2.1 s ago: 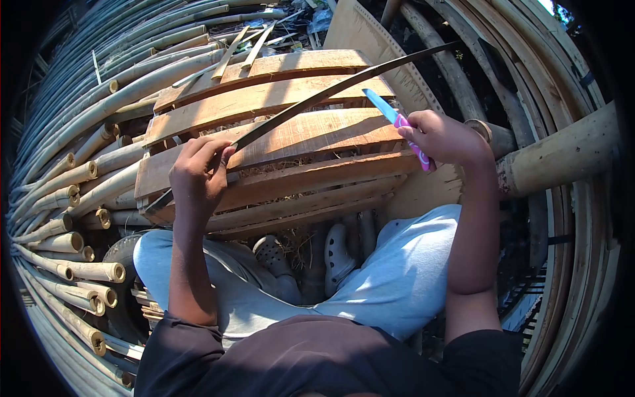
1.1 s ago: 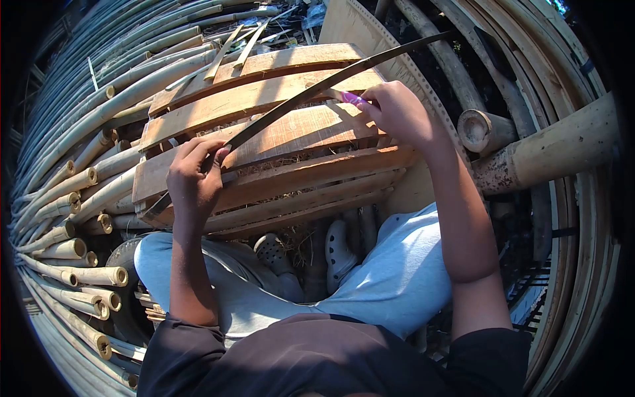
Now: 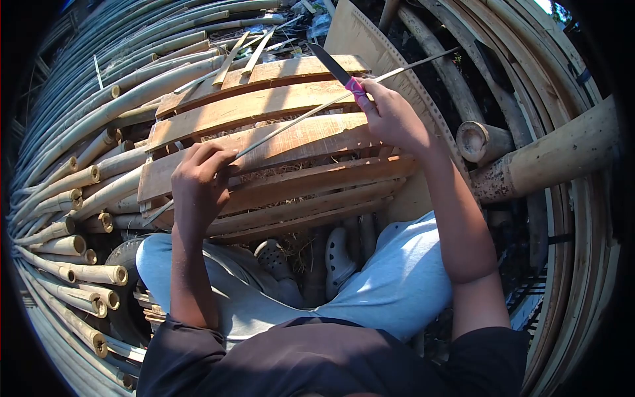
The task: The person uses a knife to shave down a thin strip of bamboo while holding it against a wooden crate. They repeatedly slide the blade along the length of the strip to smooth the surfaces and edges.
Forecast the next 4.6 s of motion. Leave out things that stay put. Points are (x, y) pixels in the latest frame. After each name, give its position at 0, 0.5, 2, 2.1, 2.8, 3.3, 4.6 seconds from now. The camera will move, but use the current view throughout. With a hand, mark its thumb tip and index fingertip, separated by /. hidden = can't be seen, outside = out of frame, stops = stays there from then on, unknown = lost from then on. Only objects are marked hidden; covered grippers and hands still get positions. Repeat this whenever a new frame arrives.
knife with blue blade and pink handle: (351, 84) (342, 94) (377, 83) (357, 101) (378, 97) (358, 103) (354, 110)
long thin bamboo strip: (308, 114) (305, 123) (307, 125) (306, 126) (307, 132) (307, 133) (299, 133)
left hand: (230, 168)/(233, 155) (241, 168)/(240, 155) (244, 171)/(248, 153) (239, 176)/(246, 159) (256, 167)/(260, 148) (257, 164)/(258, 149) (260, 164)/(260, 145)
right hand: (360, 97)/(356, 83) (346, 99)/(347, 97) (367, 90)/(382, 77) (362, 106)/(360, 87) (381, 93)/(384, 106) (359, 102)/(367, 119) (357, 109)/(366, 125)

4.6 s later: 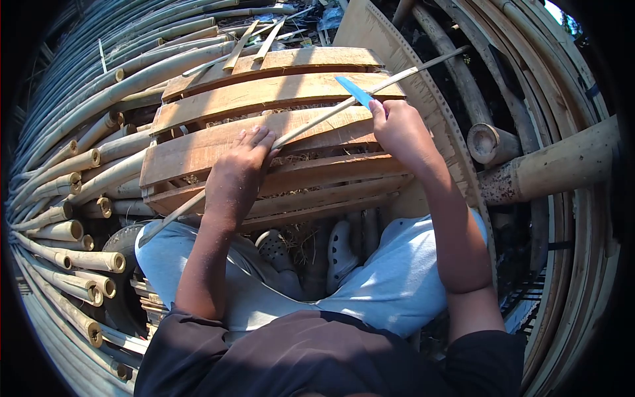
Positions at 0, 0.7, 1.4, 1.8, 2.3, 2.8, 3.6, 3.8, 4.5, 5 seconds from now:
knife with blue blade and pink handle: (370, 103) (352, 105) (351, 106) (365, 96) (322, 119) (359, 97) (317, 116) (315, 116) (382, 93) (368, 91)
left hand: (272, 151)/(273, 132) (273, 150)/(273, 132) (271, 150)/(269, 133) (274, 150)/(270, 136) (276, 148)/(271, 137) (275, 148)/(270, 137) (270, 148)/(268, 136) (265, 150)/(266, 138) (261, 148)/(258, 137) (258, 141)/(257, 133)
right hand: (374, 102)/(381, 118) (354, 105)/(363, 122) (350, 102)/(359, 120) (366, 94)/(372, 114) (328, 118)/(335, 133) (360, 96)/(366, 115) (320, 124)/(331, 108) (327, 119)/(327, 115) (384, 92)/(388, 106) (368, 95)/(375, 114)

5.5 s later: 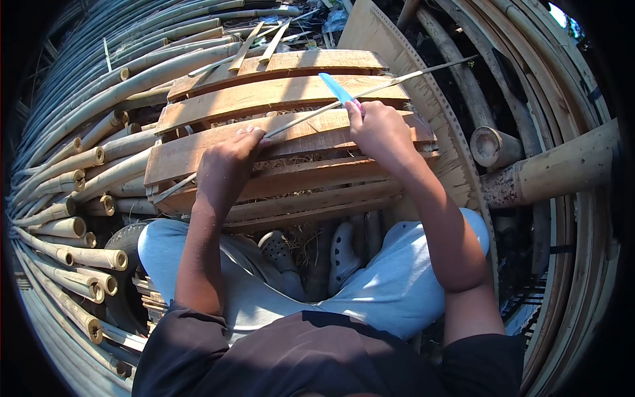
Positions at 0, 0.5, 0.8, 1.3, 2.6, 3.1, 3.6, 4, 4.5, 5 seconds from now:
knife with blue blade and pink handle: (347, 100) (370, 88) (310, 117) (316, 117) (377, 89) (342, 110) (349, 105) (367, 88) (387, 94) (389, 87)
long thin bamboo strip: (316, 112) (314, 113) (314, 113) (314, 115) (313, 114) (315, 124) (320, 128) (319, 125) (328, 120) (330, 115)
left hand: (260, 143)/(259, 135) (262, 143)/(261, 137) (264, 143)/(259, 137) (265, 143)/(261, 139) (263, 142)/(260, 136) (265, 150)/(262, 144) (261, 167)/(259, 158) (256, 161)/(250, 154) (275, 156)/(264, 152) (275, 149)/(276, 129)
right hand: (353, 104)/(363, 121) (369, 92)/(378, 110) (314, 123)/(325, 138) (319, 127)/(328, 139) (376, 95)/(386, 111) (343, 120)/(357, 132) (352, 114)/(359, 108) (357, 100)/(372, 104) (392, 98)/(392, 98) (391, 89)/(396, 97)

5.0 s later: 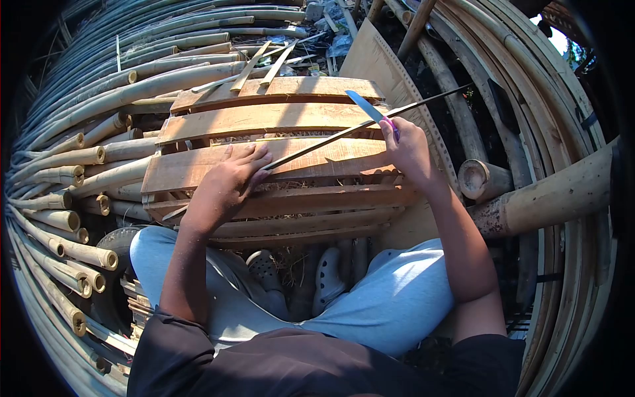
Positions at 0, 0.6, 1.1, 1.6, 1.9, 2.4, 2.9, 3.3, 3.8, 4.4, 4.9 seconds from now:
knife with blue blade and pink handle: (381, 119) (367, 123) (359, 126) (365, 122) (383, 118) (358, 132) (382, 114) (372, 124) (381, 120) (360, 132) (376, 124)
left hand: (266, 173)/(269, 154) (269, 173)/(269, 158) (271, 182)/(272, 168) (274, 174)/(267, 171) (276, 176)/(267, 175) (280, 181)/(271, 177) (279, 175)/(279, 151) (279, 179)/(285, 160) stops
right hand: (382, 121)/(387, 129) (368, 125)/(374, 135) (345, 133)/(361, 152) (356, 126)/(369, 142) (381, 117)/(387, 130) (356, 135)/(366, 147) (380, 117)/(386, 132) (372, 124)/(379, 136) (379, 119)/(384, 136) (361, 135)/(368, 146) (374, 126)/(381, 141)

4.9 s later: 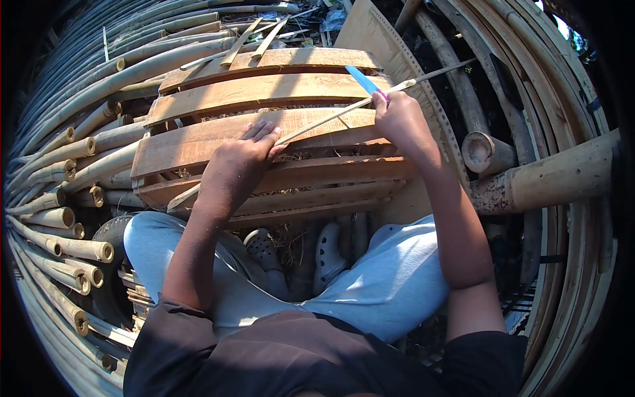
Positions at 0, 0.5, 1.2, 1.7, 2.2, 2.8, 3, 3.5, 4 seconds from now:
knife with blue blade and pink handle: (376, 92) (383, 91) (319, 124) (315, 125) (311, 126) (326, 115) (397, 88) (397, 89) (387, 89)
right hand: (374, 94)/(381, 111) (375, 96)/(382, 112) (320, 128)/(331, 143) (319, 130)/(330, 144) (312, 132)/(323, 147) (327, 121)/(338, 137) (394, 89)/(396, 107) (395, 92)/(398, 110) (383, 89)/(387, 106)

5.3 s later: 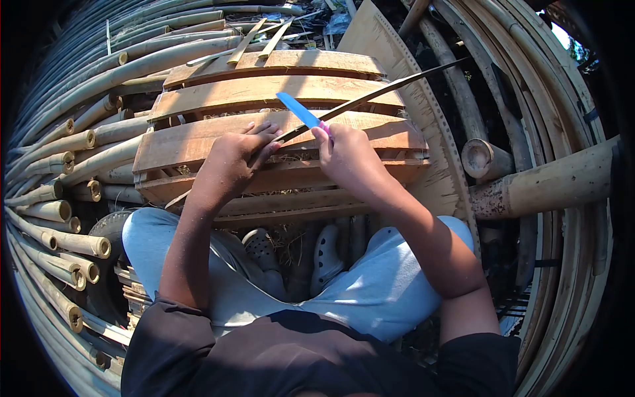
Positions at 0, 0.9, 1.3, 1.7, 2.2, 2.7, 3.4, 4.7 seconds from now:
knife with blue blade and pink handle: (316, 124) (386, 94) (377, 98) (371, 100) (318, 129) (320, 128) (358, 94) (335, 107)
left hand: (277, 146)/(278, 131) (279, 148)/(280, 134) (280, 147)/(279, 136) (277, 147)/(280, 133) (280, 147)/(279, 133) (278, 149)/(279, 133) (261, 153)/(263, 138) (266, 140)/(270, 125)
right hand: (319, 127)/(327, 140) (386, 99)/(392, 120) (376, 103)/(379, 123) (370, 103)/(375, 123) (320, 132)/(331, 148) (320, 135)/(332, 151) (364, 98)/(363, 93) (335, 112)/(343, 127)

